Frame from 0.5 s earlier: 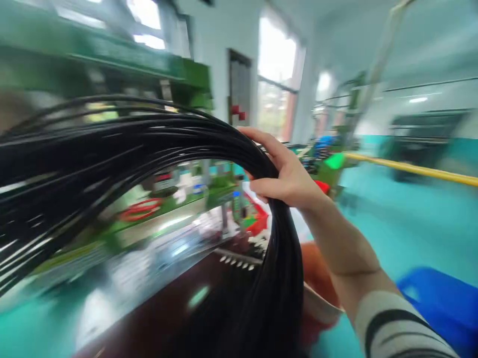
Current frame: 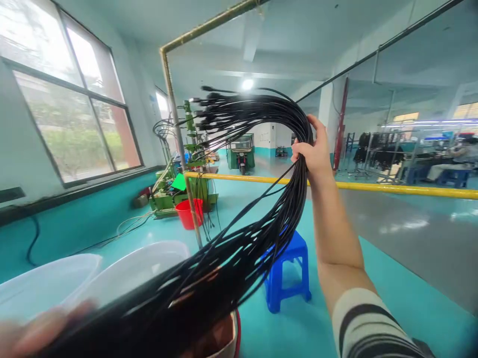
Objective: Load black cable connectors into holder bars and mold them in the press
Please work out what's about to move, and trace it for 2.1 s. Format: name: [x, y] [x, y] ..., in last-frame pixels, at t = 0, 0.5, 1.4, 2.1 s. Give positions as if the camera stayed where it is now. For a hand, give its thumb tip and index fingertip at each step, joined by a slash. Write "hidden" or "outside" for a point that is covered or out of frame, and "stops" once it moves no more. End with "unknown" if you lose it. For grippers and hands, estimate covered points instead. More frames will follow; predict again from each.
bundle of black cables: [273, 229] [267, 230] [295, 213] [264, 228]
right hand: [292, 143]/[306, 115] [299, 169]/[297, 161] [291, 191]/[296, 188] [173, 289]/[167, 285]

